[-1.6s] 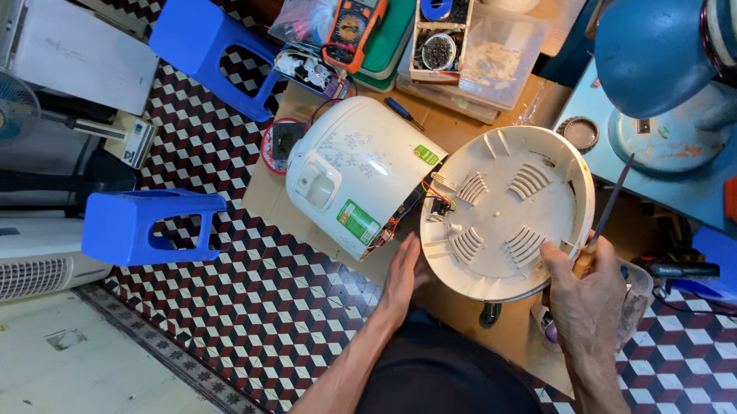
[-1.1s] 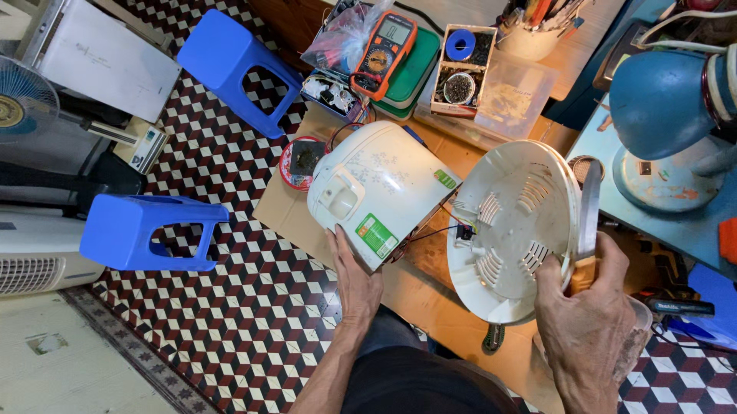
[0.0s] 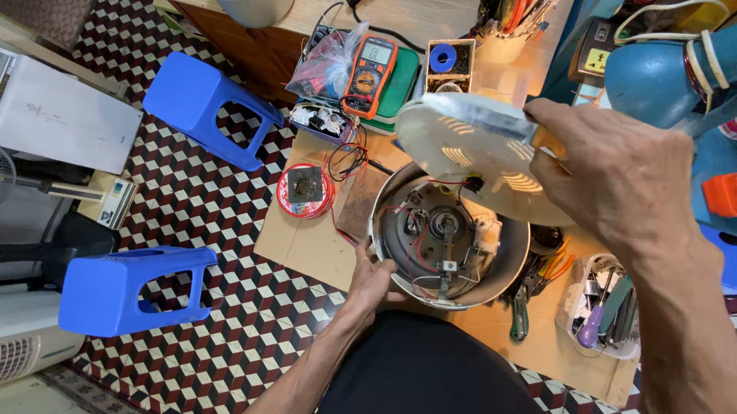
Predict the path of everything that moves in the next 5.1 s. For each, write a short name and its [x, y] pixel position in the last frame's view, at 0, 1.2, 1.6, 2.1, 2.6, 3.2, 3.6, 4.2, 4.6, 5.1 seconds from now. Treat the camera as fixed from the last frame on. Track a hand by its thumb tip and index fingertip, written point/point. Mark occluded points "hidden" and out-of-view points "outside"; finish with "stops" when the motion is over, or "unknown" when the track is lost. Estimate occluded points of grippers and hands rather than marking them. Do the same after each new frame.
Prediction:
white rice cooker body: [449, 236] [441, 237] [441, 237] [441, 237] [447, 243] [446, 252] [441, 250] [438, 244] stops
round cream vented base cover: [484, 159] [397, 135] [395, 137] [402, 132] [399, 147] [384, 170] [368, 168] [357, 164] stops
knife with orange handle: [524, 132] [377, 61] [371, 63] [537, 226] [531, 247] [528, 249] [521, 243] [517, 231] stops
left hand: [392, 266]/[369, 237] [379, 270]/[368, 262] [362, 178]/[361, 165] [358, 188]/[358, 184] [357, 201]/[356, 195] [351, 224]/[354, 220] [344, 225]/[348, 221] stops
right hand: [545, 150]/[539, 108] [415, 66]/[400, 55] [400, 63]/[387, 47] [511, 231]/[526, 233] [510, 256]/[516, 251] [512, 255]/[517, 251] [505, 249]/[514, 244] [500, 237]/[512, 234] stops

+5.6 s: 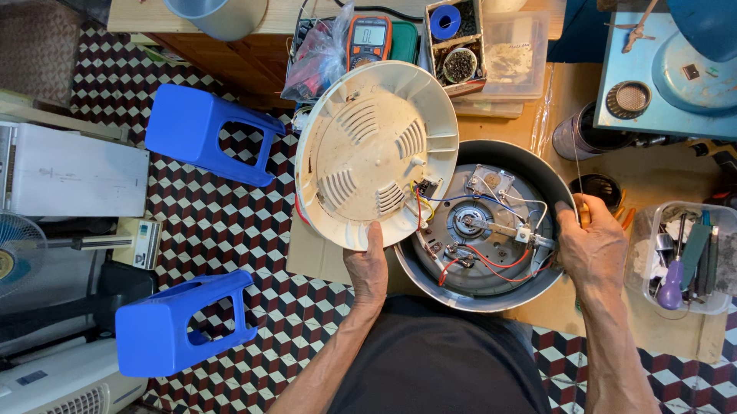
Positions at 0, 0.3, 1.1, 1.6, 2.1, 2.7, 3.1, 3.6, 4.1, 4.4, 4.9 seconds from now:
white rice cooker body: [484, 225] [487, 224] [491, 224] [490, 224] [492, 223] [494, 223] [495, 224] [496, 224] [496, 222] [490, 226] [468, 206]
knife with orange handle: [582, 197] [594, 198] [599, 234] [598, 234] [598, 234] [594, 237] [592, 240] [593, 236] [594, 235] [588, 240] [613, 265]
left hand: [376, 227]/[377, 223] [377, 224]/[377, 217] [380, 226]/[381, 220] [381, 226]/[379, 217] [382, 253]/[382, 255] [425, 263]/[429, 246] [427, 263]/[429, 250] [432, 263]/[432, 250] [424, 245]/[422, 238] [422, 242]/[417, 226] [439, 249]/[431, 249]
right hand: [561, 207]/[572, 198] [560, 205]/[572, 196] [552, 244]/[581, 233] [554, 245]/[574, 233] [552, 245]/[574, 233] [551, 246]/[574, 232] [550, 249]/[578, 235] [550, 247]/[577, 233] [556, 240]/[573, 234] [562, 247]/[567, 241] [616, 275]/[610, 272]

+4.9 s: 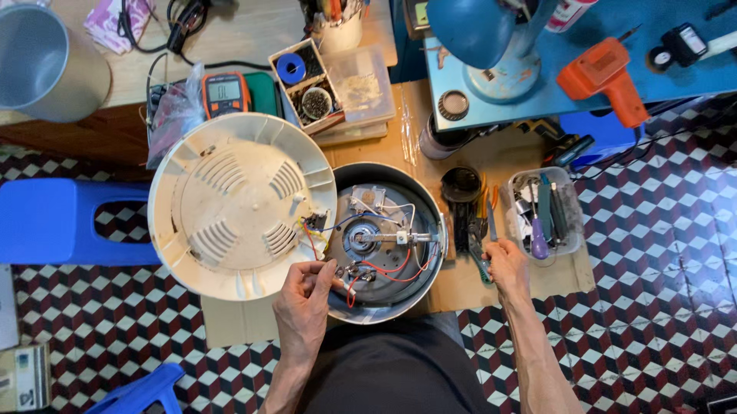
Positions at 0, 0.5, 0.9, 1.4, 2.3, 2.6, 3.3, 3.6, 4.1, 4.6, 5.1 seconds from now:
knife with orange handle: [493, 233] [496, 208] stops
left hand: [331, 269]/[327, 271] [444, 232]/[442, 211] [475, 202]/[514, 204] [492, 212]/[486, 202] [467, 206]/[460, 203] [476, 198]/[471, 193] [483, 177]/[478, 175] [484, 185]/[481, 181] [470, 224]/[479, 231] [478, 265]/[484, 268] [565, 283]/[561, 273]
right hand: [489, 242]/[487, 241] [535, 237]/[558, 212] [552, 195]/[552, 187] [596, 155]/[592, 149] outside outside [617, 51]/[635, 28] [617, 107]/[638, 85] [555, 218]/[562, 203] [528, 268]/[539, 241] [651, 282]/[650, 258]

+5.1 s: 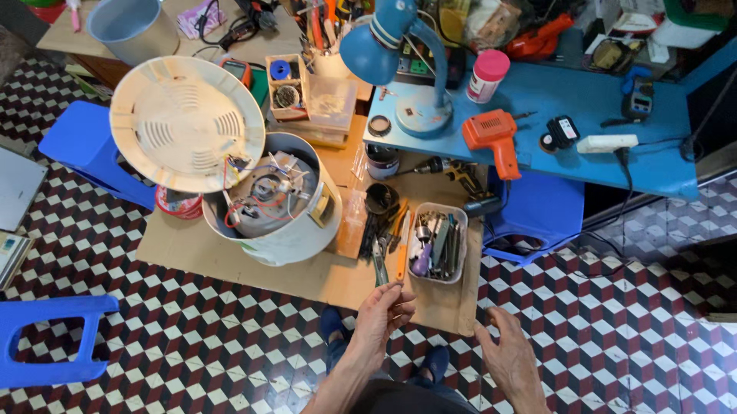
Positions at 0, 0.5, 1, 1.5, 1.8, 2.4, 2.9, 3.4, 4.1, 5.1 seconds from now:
left hand: [393, 289]/[400, 286] [431, 323]/[430, 316] [447, 308]/[447, 308] [446, 296]/[450, 301] [447, 295]/[448, 296] [451, 297]/[452, 297] [449, 296]/[455, 299] [351, 297]/[351, 292] [144, 303]/[160, 295] [193, 135]/[192, 133]
right hand: [478, 326]/[492, 309] [513, 333]/[510, 328] [508, 325]/[510, 327] [499, 309]/[503, 302] [497, 306]/[500, 300] [498, 309]/[504, 310] [495, 302]/[499, 291] [394, 288]/[395, 270] [245, 318]/[251, 304] [211, 253]/[224, 251]

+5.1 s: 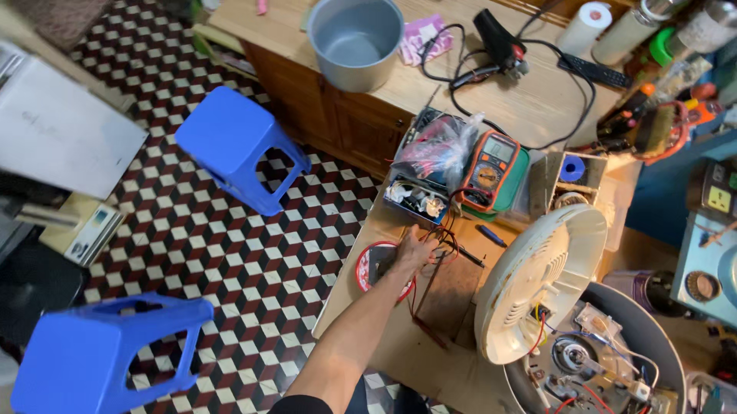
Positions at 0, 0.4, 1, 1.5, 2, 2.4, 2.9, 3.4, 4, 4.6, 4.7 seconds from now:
black multimeter probe: [470, 256] [470, 256] [461, 399] outside [432, 344] [432, 360] [457, 377] outside [536, 408] [493, 318] [489, 317]
red multimeter probe: [431, 332] [431, 332] outside outside [438, 392] [438, 399] outside outside outside outside outside
left hand: [443, 231]/[421, 212] [445, 277]/[432, 289] [365, 294]/[377, 310] [431, 403]/[438, 406] [430, 354]/[449, 344] [426, 366]/[449, 360] [456, 386]/[470, 377] outside outside [551, 350]/[548, 334] [547, 346]/[542, 331]
right hand: [440, 388]/[443, 378] [421, 373]/[417, 369] outside/[448, 405] outside [419, 410]/[423, 389] outside/[436, 406] outside outside outside outside outside

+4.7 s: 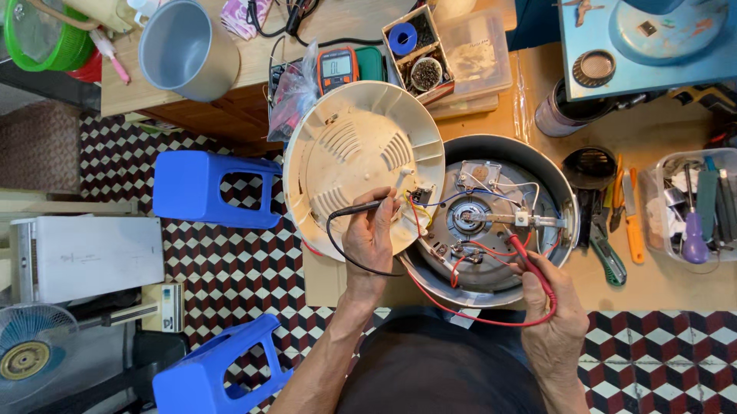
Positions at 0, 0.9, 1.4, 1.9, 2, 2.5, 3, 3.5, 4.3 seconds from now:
black multimeter probe: [360, 207] [385, 190] [384, 194] [393, 194] [395, 194] [405, 191] [407, 185] stops
red multimeter probe: [525, 256] [501, 254] [504, 254] [508, 249] [511, 252] [520, 261] [523, 255] [522, 261] [511, 268]
left hand: [386, 205]/[388, 193] [406, 192]/[401, 189] [409, 193]/[407, 191] [414, 196]/[410, 189] [414, 197]/[412, 190] [421, 193]/[416, 185] [421, 188]/[417, 187] stops
right hand: [526, 276]/[532, 256] [507, 283]/[512, 258] [508, 279]/[514, 256] [509, 276]/[517, 253] [513, 276]/[522, 258] [530, 275]/[534, 263] [524, 268]/[535, 260] [525, 272]/[530, 259] [521, 273]/[521, 269]

